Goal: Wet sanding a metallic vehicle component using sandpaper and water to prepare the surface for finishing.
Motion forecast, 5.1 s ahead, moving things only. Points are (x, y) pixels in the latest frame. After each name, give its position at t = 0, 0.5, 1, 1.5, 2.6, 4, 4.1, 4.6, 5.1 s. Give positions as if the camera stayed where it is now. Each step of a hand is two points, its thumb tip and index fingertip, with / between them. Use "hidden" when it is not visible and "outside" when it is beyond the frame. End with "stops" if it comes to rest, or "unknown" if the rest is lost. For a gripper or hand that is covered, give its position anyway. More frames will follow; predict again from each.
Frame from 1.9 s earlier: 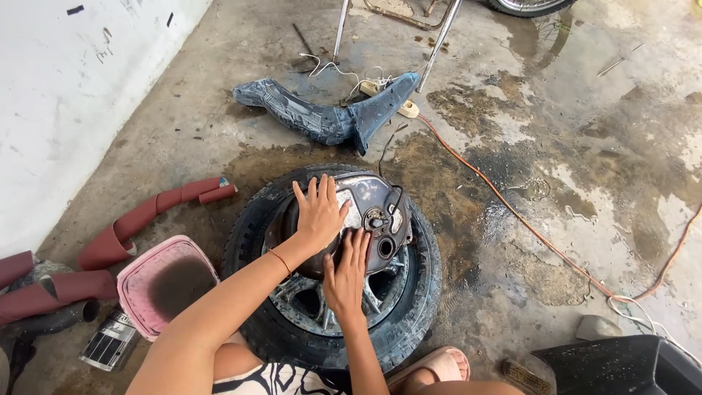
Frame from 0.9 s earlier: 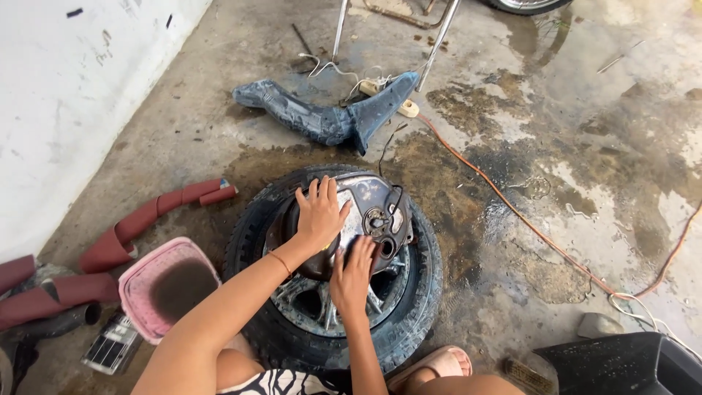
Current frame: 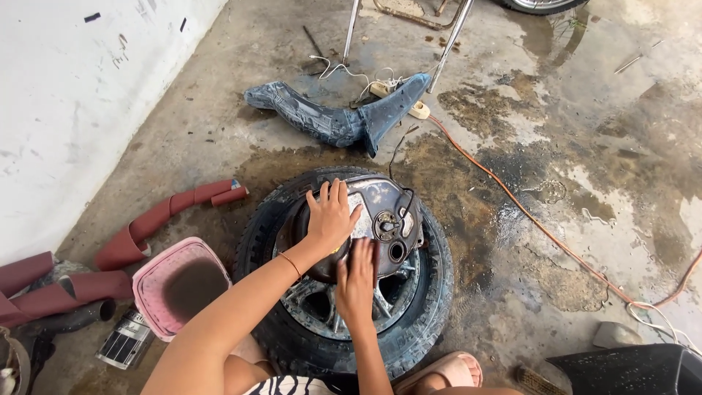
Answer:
small dark red sandpaper piece: (369, 255) (375, 256) (375, 255) (368, 256) (366, 255) (385, 258) (382, 260) (372, 258) (371, 257)
right hand: (339, 262)/(359, 238) (345, 252)/(371, 237) (342, 252)/(369, 236) (332, 259)/(359, 237) (334, 261)/(354, 237) (354, 255)/(378, 240) (348, 255)/(376, 241) (334, 255)/(365, 239) (330, 261)/(360, 239)

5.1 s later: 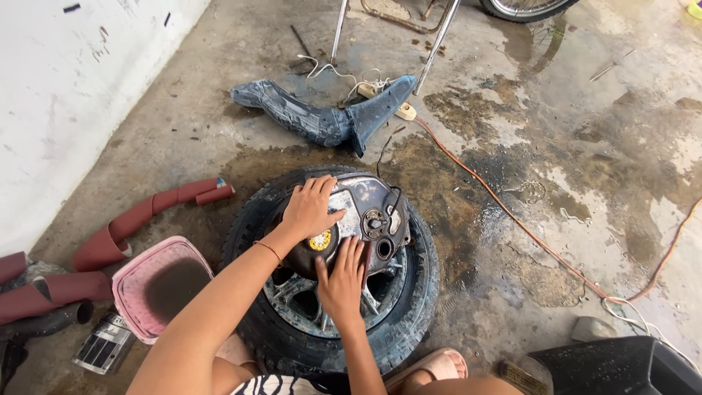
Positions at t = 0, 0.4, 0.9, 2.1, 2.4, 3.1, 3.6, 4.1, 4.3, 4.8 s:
small dark red sandpaper piece: (359, 253) (367, 253) (369, 250) (369, 257) (352, 264) (368, 257) (368, 258) (351, 261) (370, 265) (353, 266)
right hand: (317, 258)/(347, 236) (324, 254)/(355, 238) (321, 254)/(360, 235) (333, 252)/(364, 240) (308, 270)/(341, 247) (331, 254)/(359, 240) (333, 254)/(363, 240) (312, 267)/(341, 246) (339, 259)/(365, 246) (320, 270)/(346, 250)

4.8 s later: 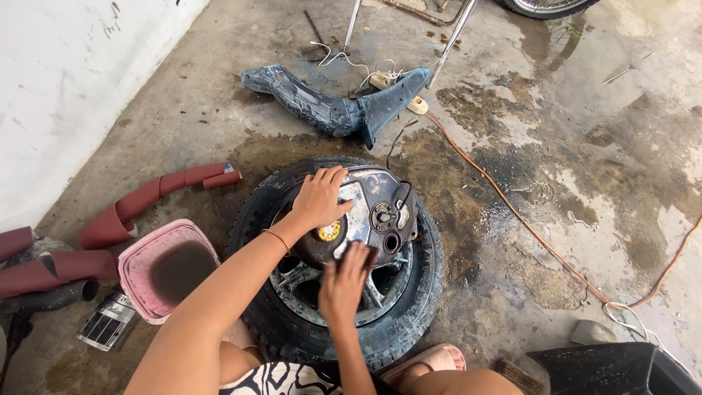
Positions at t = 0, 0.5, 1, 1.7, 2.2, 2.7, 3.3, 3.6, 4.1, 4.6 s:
small dark red sandpaper piece: (364, 258) (359, 261) (363, 263) (356, 260) (377, 258) (383, 256) (381, 252) (363, 250) (353, 252) (380, 252)
right hand: (331, 260)/(358, 242) (317, 269)/(348, 246) (321, 266)/(356, 248) (313, 267)/(344, 244) (340, 255)/(372, 241) (348, 251)/(377, 238) (345, 249)/(375, 235) (323, 260)/(352, 236) (311, 262)/(340, 239) (349, 246)/(375, 233)

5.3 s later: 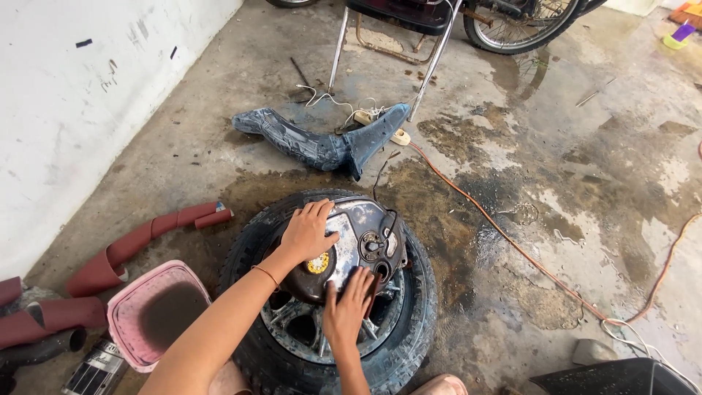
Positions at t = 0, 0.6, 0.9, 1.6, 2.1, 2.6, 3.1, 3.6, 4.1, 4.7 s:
small dark red sandpaper piece: (369, 285) (357, 282) (359, 280) (370, 282) (354, 283) (349, 286) stops
left hand: (340, 234)/(332, 202) (339, 234)/(331, 202) (340, 234)/(332, 202) (339, 234)/(332, 203) (340, 235)/(332, 203) (340, 234)/(333, 202) (353, 229)/(335, 194) (340, 213)/(326, 184) (342, 216)/(328, 183) (347, 220)/(337, 189)
right hand: (331, 281)/(362, 267) (320, 287)/(347, 266) (329, 285)/(351, 264) (342, 278)/(364, 263) (321, 290)/(343, 268) (307, 298)/(336, 272) stops

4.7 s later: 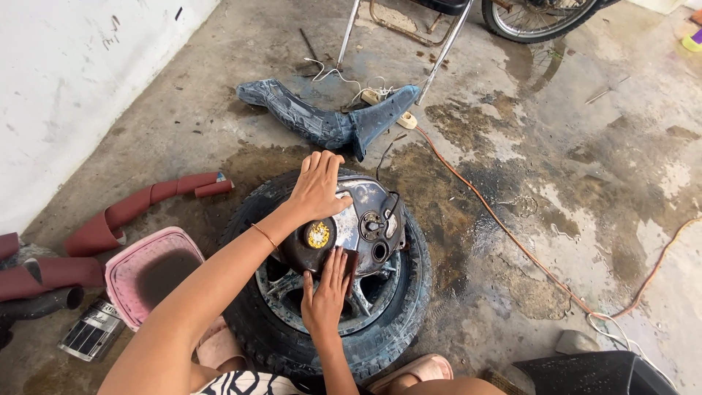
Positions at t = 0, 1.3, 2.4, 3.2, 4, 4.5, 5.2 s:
small dark red sandpaper piece: (346, 263) (366, 255) (347, 258) (370, 259) (349, 260) (345, 263) (366, 256)
left hand: (349, 198)/(341, 165) (344, 200)/(321, 178) stops
right hand: (307, 272)/(333, 249) (335, 254)/(360, 241) (315, 266)/(336, 243) (342, 253)/(365, 243) (314, 265)/(342, 246) (309, 269)/(337, 248) (332, 251)/(359, 238)

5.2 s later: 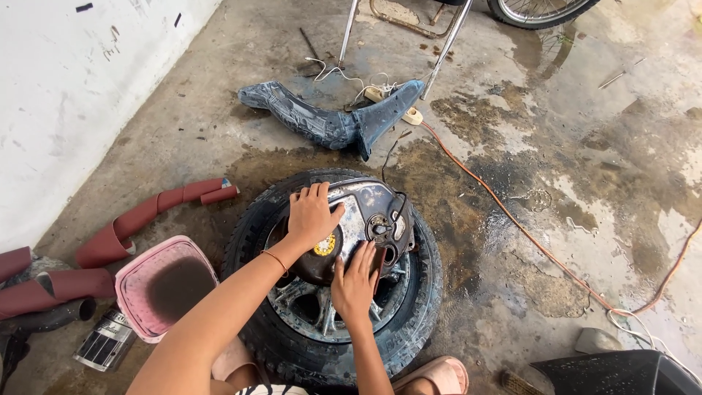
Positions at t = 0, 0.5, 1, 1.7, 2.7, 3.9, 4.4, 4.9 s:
small dark red sandpaper piece: (374, 260) (368, 255) (363, 258) (374, 252) (360, 259) (361, 261) (351, 263) (355, 264)
right hand: (339, 256)/(367, 241) (336, 257)/(360, 238) (329, 260)/(353, 240) (341, 251)/(365, 233) (328, 260)/(351, 242) (328, 260)/(353, 244) (311, 265)/(341, 247) (311, 266)/(343, 248)

